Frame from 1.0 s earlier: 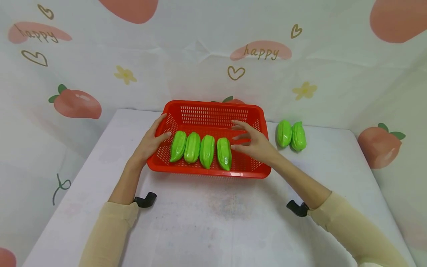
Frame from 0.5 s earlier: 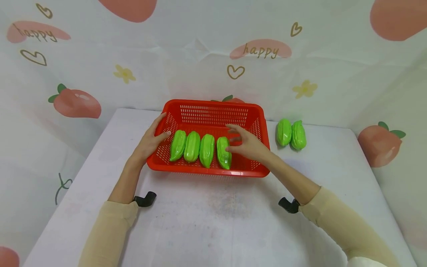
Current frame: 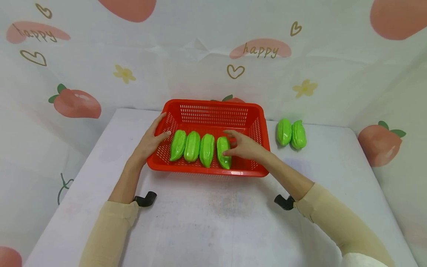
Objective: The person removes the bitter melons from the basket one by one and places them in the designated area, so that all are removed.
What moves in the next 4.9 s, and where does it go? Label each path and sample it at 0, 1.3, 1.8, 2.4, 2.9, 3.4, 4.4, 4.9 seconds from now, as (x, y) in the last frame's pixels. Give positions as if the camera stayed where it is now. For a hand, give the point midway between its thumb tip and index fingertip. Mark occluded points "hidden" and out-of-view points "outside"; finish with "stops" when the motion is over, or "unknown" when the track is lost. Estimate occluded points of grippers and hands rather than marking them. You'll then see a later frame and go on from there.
green bitter melon: (223, 152) (223, 153) (223, 151) (224, 143) (226, 140) (230, 138) (247, 133) (257, 131)
right hand: (221, 143) (217, 148) (218, 146) (220, 138) (222, 134) (226, 132) (245, 127) (256, 125)

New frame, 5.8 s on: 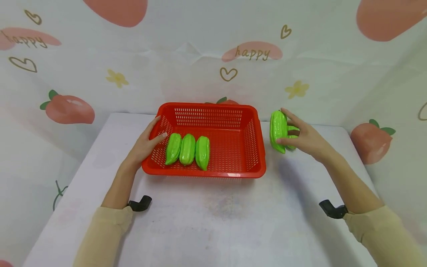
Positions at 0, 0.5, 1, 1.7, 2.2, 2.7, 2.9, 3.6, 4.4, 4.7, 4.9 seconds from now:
green bitter melon: (278, 131) (290, 131) (295, 131) (304, 132) (310, 132) (311, 133) (310, 134) (306, 136) stops
right hand: (278, 124) (290, 125) (296, 125) (306, 125) (313, 125) (314, 127) (314, 127) (310, 132) (308, 133) (309, 132) (312, 131)

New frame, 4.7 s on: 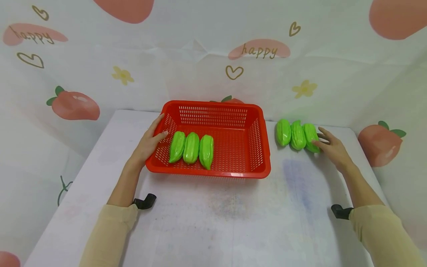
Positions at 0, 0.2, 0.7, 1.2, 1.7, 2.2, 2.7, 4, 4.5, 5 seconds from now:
right hand: (316, 133) (319, 132) (321, 129) (314, 131) (307, 130) (293, 130) (280, 131) (250, 128) (237, 131) (223, 137)

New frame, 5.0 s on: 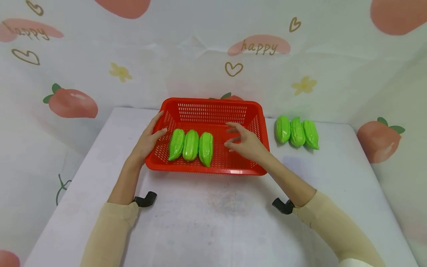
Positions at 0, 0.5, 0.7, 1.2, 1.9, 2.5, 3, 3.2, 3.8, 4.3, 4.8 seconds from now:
green bitter melon: (206, 148) (206, 148) (206, 148) (206, 148) (205, 149) (204, 145) (204, 138) (204, 138) (211, 136) (221, 134) (233, 132)
right hand: (223, 134) (212, 137) (208, 138) (203, 140) (199, 142) (199, 139) (200, 132) (200, 132) (207, 131) (217, 127) (229, 124)

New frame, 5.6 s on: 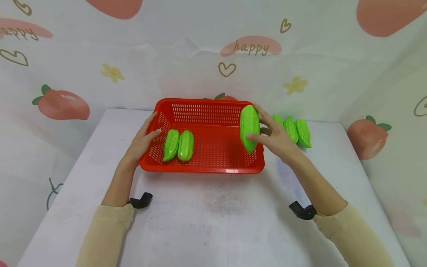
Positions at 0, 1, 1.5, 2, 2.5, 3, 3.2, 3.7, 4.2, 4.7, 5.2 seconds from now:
green bitter melon: (250, 128) (276, 136) (281, 140) (282, 150) (282, 156) (282, 160) (282, 161) (281, 160) stops
right hand: (250, 119) (277, 127) (284, 132) (286, 142) (285, 148) (285, 152) (284, 152) (283, 152) (283, 152) (287, 150) (292, 145)

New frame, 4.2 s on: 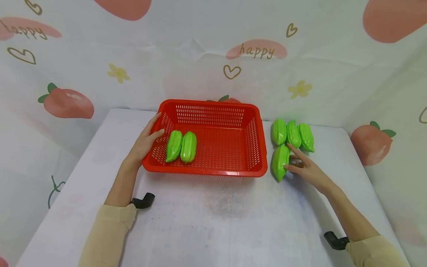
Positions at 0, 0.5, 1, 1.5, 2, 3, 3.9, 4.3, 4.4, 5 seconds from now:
right hand: (286, 155) (290, 153) (295, 149) (292, 147) (282, 145) (258, 138) (234, 136) (222, 135) (219, 135) (199, 138)

